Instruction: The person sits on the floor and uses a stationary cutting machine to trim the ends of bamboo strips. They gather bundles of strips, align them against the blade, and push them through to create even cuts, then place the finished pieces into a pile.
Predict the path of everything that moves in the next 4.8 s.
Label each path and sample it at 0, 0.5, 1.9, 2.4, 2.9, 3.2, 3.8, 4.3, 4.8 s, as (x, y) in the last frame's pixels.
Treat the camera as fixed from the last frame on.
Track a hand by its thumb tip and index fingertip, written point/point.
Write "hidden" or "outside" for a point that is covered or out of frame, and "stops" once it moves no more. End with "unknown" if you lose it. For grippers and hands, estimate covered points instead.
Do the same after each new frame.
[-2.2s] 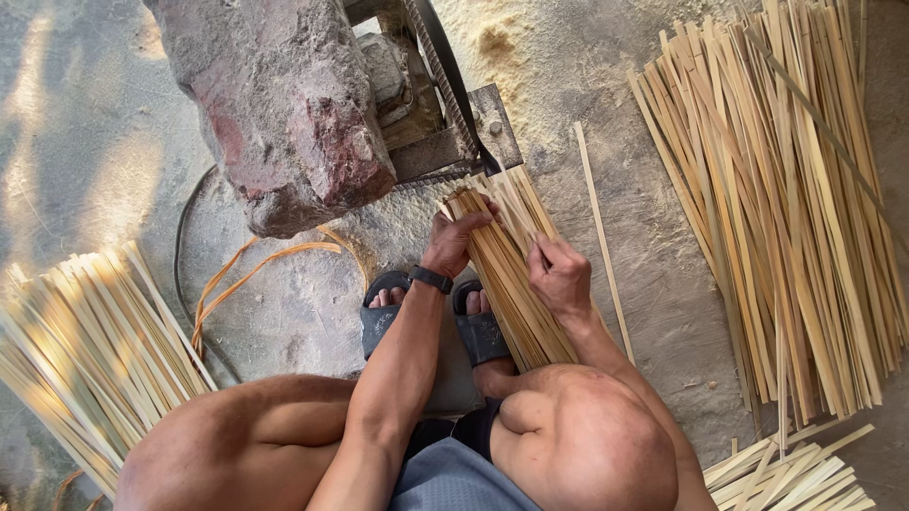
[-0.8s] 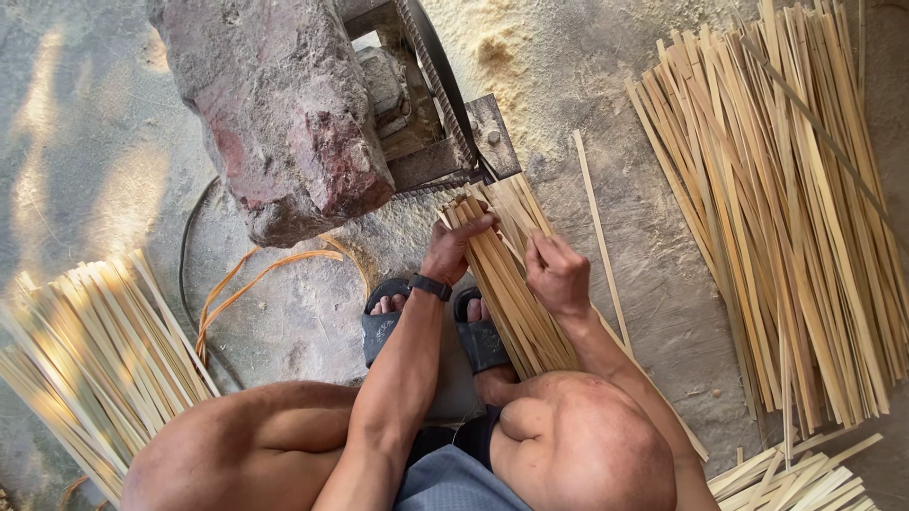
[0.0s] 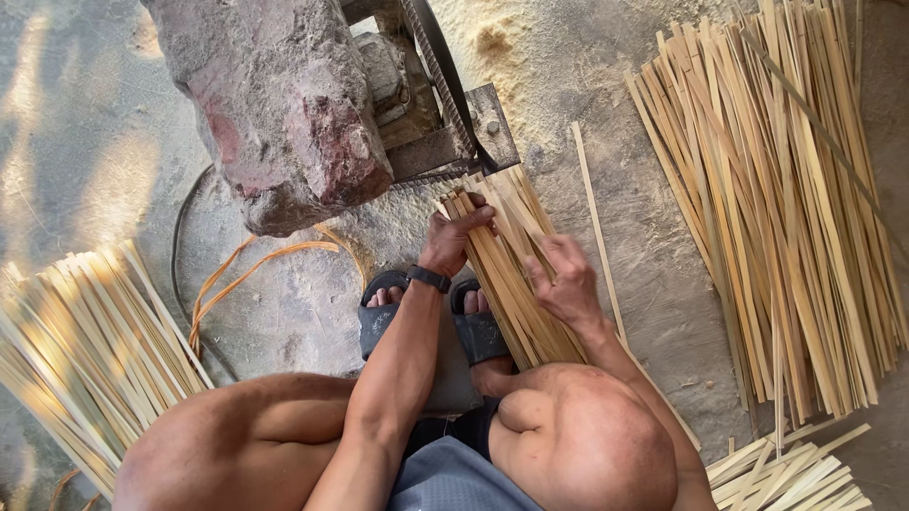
left hand: (487, 212)/(483, 201) (483, 220)/(478, 206) (467, 223)/(469, 215) (474, 217)/(476, 211) (484, 210)/(481, 203) (486, 209)/(484, 200) (485, 211)/(482, 209) (483, 211)/(484, 206) (488, 214)/(486, 202)
right hand: (533, 257)/(539, 239) (496, 196)/(497, 186) (531, 247)/(537, 246) (520, 232)/(521, 220) (517, 225)/(518, 215) (520, 241)/(519, 230) (522, 230)/(524, 222) (506, 208)/(507, 201) (517, 248)/(521, 235)

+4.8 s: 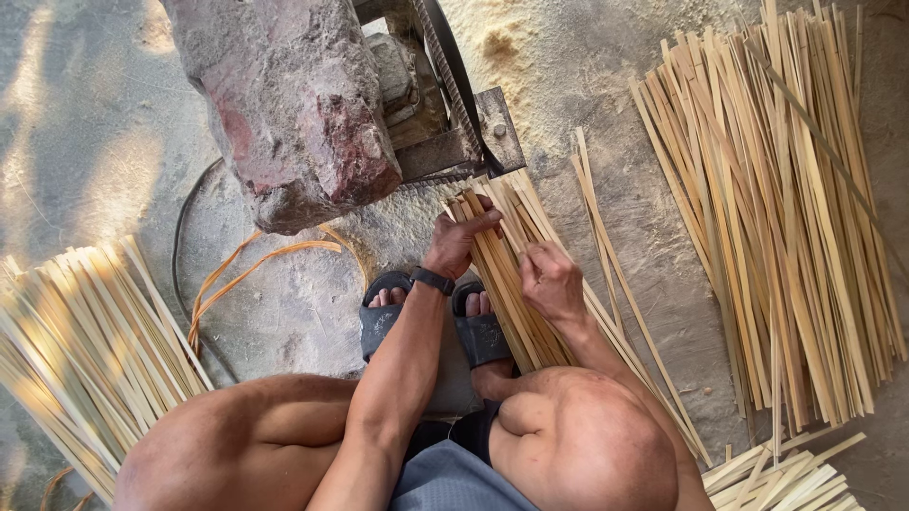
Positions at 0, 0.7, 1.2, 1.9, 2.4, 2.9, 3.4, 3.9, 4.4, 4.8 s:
single bamboo strip: hidden hidden hidden hidden hidden hidden hidden hidden (521, 272) (552, 262)
left hand: (494, 216)/(491, 204) (494, 220)/(489, 216) (489, 213)/(487, 202) (494, 215)/(488, 213) (491, 214)/(489, 209) (490, 227)/(490, 202) (496, 222)/(491, 211) (491, 226)/(486, 218) (493, 223)/(490, 222) (475, 224)/(486, 208)
right hand: (522, 251)/(526, 238) (525, 249)/(535, 233) (504, 200)/(504, 186) (524, 241)/(524, 227) (522, 225)/(521, 213) (512, 218)/(513, 207) (530, 258)/(531, 244) (505, 203)/(505, 192) (520, 269)/(517, 262) (543, 250)/(541, 232)

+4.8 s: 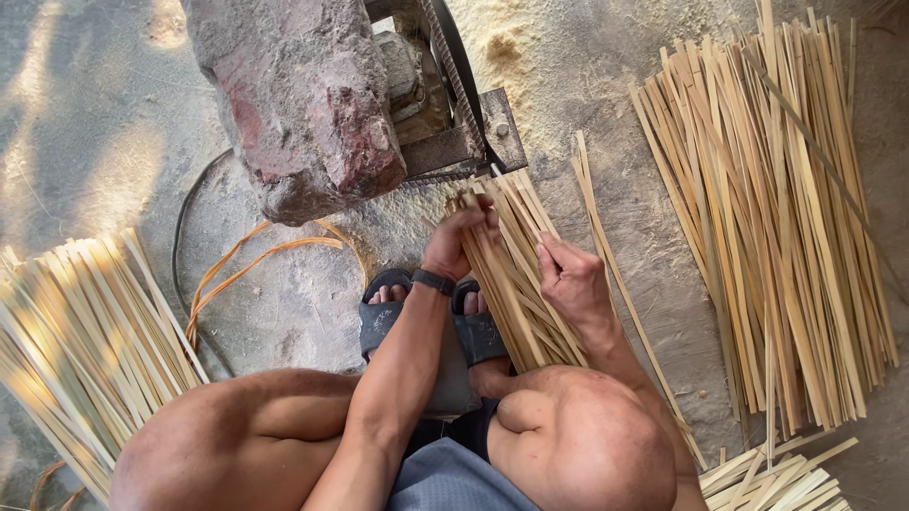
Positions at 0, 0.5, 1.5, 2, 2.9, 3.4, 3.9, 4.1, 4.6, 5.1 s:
single bamboo strip: (552, 258) (530, 242) hidden hidden hidden hidden hidden hidden hidden hidden
left hand: (477, 221)/(488, 205) (491, 220)/(487, 217) (481, 212)/(483, 204) (488, 210)/(485, 205) (488, 212)/(486, 211) (499, 209)/(497, 204) (498, 222)/(494, 224) (498, 219)/(494, 212) (499, 225)/(491, 230) (503, 219)/(493, 213)
right hand: (544, 247)/(542, 229) (505, 196)/(505, 185) (534, 245)/(532, 235) (501, 190)/(501, 185) (507, 200)/(509, 192) (537, 250)/(540, 237) (509, 201)/(508, 190) (530, 243)/(533, 229) (505, 201)/(508, 185) (526, 253)/(526, 246)

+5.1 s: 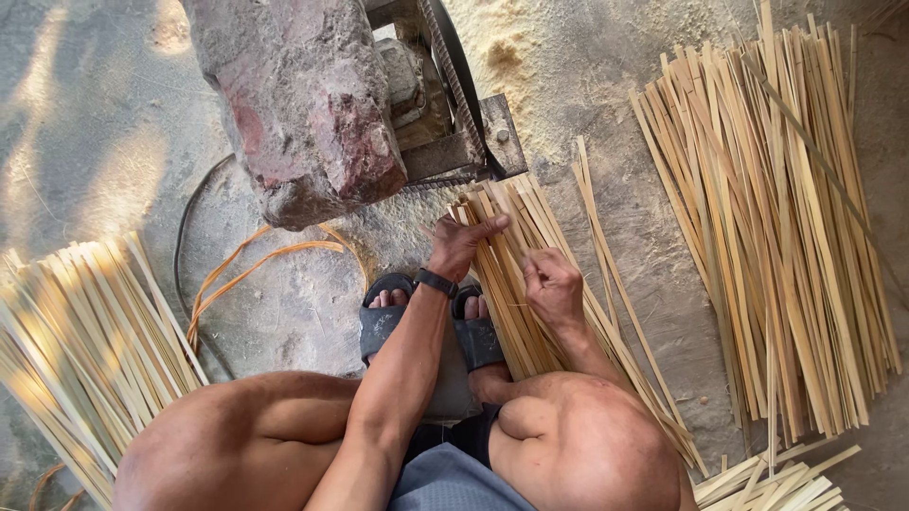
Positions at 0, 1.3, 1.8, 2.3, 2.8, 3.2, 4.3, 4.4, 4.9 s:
single bamboo strip: hidden hidden (517, 271) (539, 249) (527, 239) hidden hidden hidden hidden
right hand: (525, 257)/(524, 250) (506, 201)/(507, 192) (516, 266)/(520, 251) (529, 237)/(525, 235) (509, 205)/(507, 207) (529, 262)/(524, 254) (526, 260)/(526, 255) (524, 247)/(522, 242) (520, 226)/(516, 231)

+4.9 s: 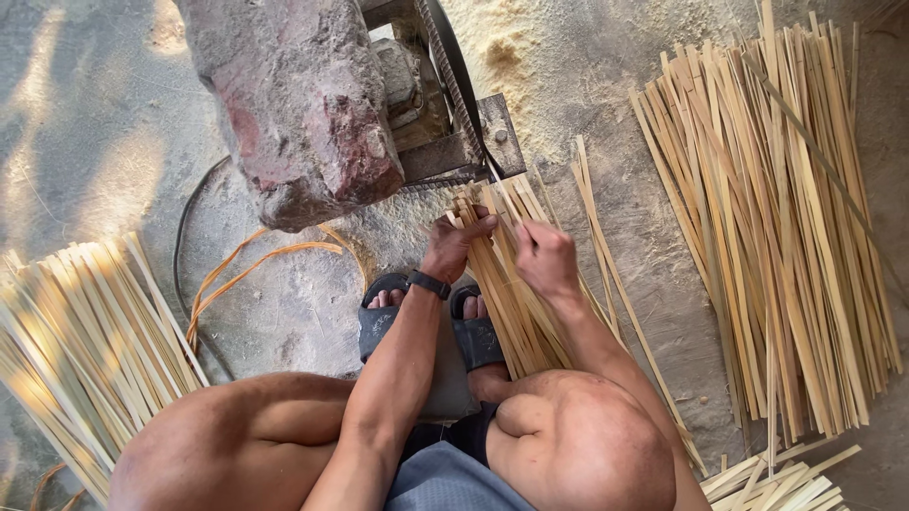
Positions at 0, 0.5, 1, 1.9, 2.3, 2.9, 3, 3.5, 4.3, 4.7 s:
right hand: (520, 227)/(515, 232) (518, 266)/(522, 250) (505, 202)/(506, 191) (519, 241)/(519, 225) (504, 200)/(504, 192) (533, 253)/(535, 236) (534, 251)/(534, 234) (510, 206)/(506, 209) (528, 241)/(528, 229) (508, 203)/(507, 200)

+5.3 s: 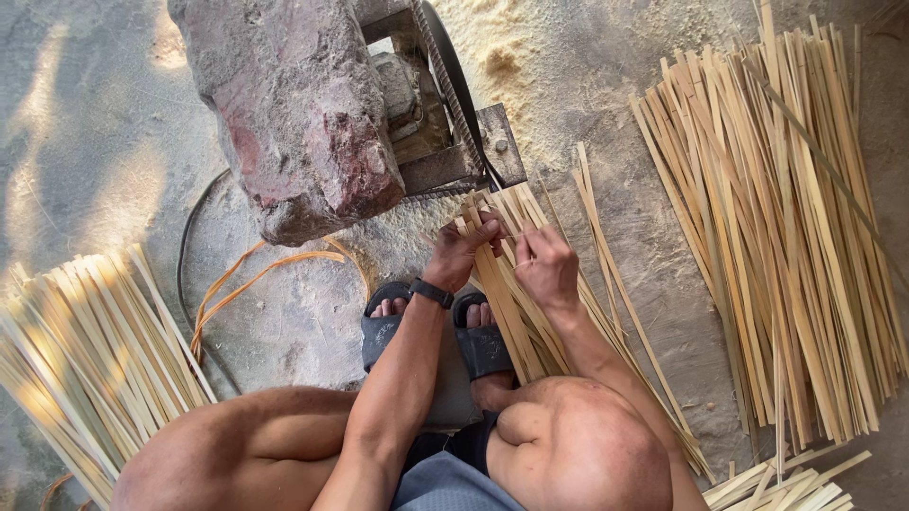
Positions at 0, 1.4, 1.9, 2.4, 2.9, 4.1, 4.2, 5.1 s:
single bamboo strip: hidden (520, 273) (528, 254) hidden hidden hidden hidden hidden
single bamboo strip: hidden hidden hidden (528, 277) (530, 258) hidden hidden hidden
right hand: (522, 238)/(522, 228) (516, 269)/(519, 264) (510, 221)/(512, 229) (528, 266)/(529, 257) (514, 225)/(514, 221) (531, 257)/(532, 238) (529, 275)/(537, 256) (529, 271)/(535, 254)

